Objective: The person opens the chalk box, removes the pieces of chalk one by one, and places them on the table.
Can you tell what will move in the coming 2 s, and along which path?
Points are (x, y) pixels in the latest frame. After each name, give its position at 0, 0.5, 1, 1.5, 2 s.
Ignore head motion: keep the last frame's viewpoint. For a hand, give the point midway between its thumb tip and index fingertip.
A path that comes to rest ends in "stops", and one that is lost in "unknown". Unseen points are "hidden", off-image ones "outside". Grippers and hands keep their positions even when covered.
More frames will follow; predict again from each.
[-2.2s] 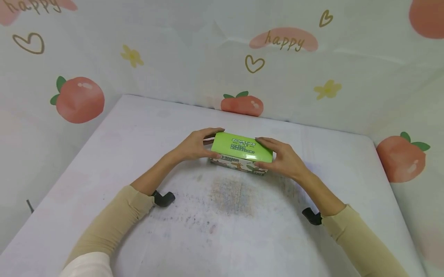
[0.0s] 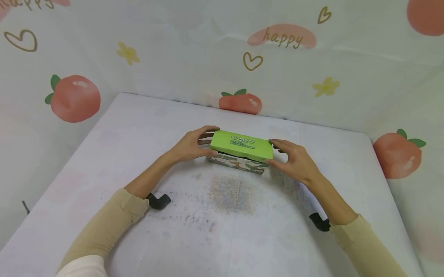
right hand: (267, 152) (272, 152) (272, 146) (266, 142) (261, 145)

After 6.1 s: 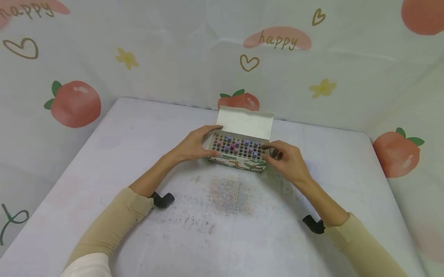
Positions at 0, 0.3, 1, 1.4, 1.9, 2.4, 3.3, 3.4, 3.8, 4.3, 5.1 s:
blue-violet chalk stick: (255, 155) (255, 155) (256, 153) (257, 152) (258, 151) (258, 151) (259, 155) (258, 157) (246, 166) (228, 179) (221, 190)
right hand: (261, 153) (253, 156) (254, 155) (255, 153) (256, 150) (260, 144) (266, 148) (264, 150) (249, 159) (231, 167) (221, 179)

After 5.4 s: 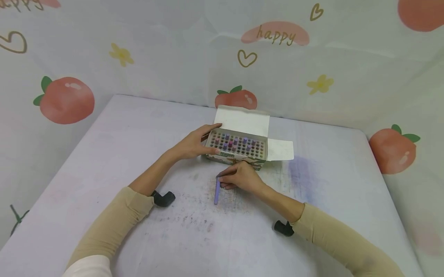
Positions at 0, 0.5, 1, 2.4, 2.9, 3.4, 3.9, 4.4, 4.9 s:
blue-violet chalk stick: (217, 191) (207, 189) stops
dark mauve chalk stick: hidden hidden hidden (255, 141) (255, 141) (254, 142) (255, 141) (257, 139) (260, 132)
right hand: (217, 180) (219, 180) (224, 173) (257, 139) (257, 138) (252, 143) (252, 142) (255, 138) (258, 127)

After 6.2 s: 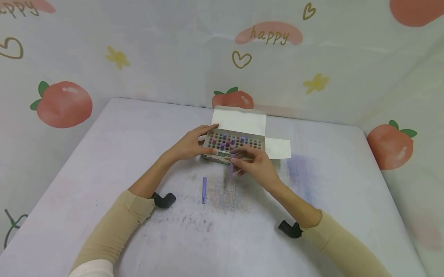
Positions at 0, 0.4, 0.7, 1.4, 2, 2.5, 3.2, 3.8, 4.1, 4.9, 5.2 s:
dark mauve chalk stick: (232, 168) (221, 182) (216, 187) (212, 191) stops
right hand: (229, 158) (218, 171) (215, 176) (211, 181) (215, 179) (223, 169) (235, 154) (245, 144) (245, 146) (242, 148) (242, 149)

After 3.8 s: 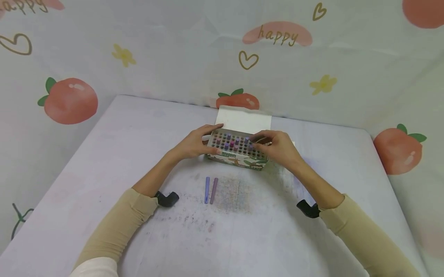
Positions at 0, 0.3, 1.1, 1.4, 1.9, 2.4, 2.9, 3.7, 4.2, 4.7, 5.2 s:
light purple chalk stick: (251, 146) (251, 146) (251, 147) (251, 146) (250, 142) (251, 140) (249, 148) (235, 172) (226, 183) (221, 190) (218, 192)
right hand: (250, 144) (250, 147) (247, 149) (247, 150) (248, 140) (250, 132) (248, 138) (231, 163) (224, 173) (219, 181) (218, 182)

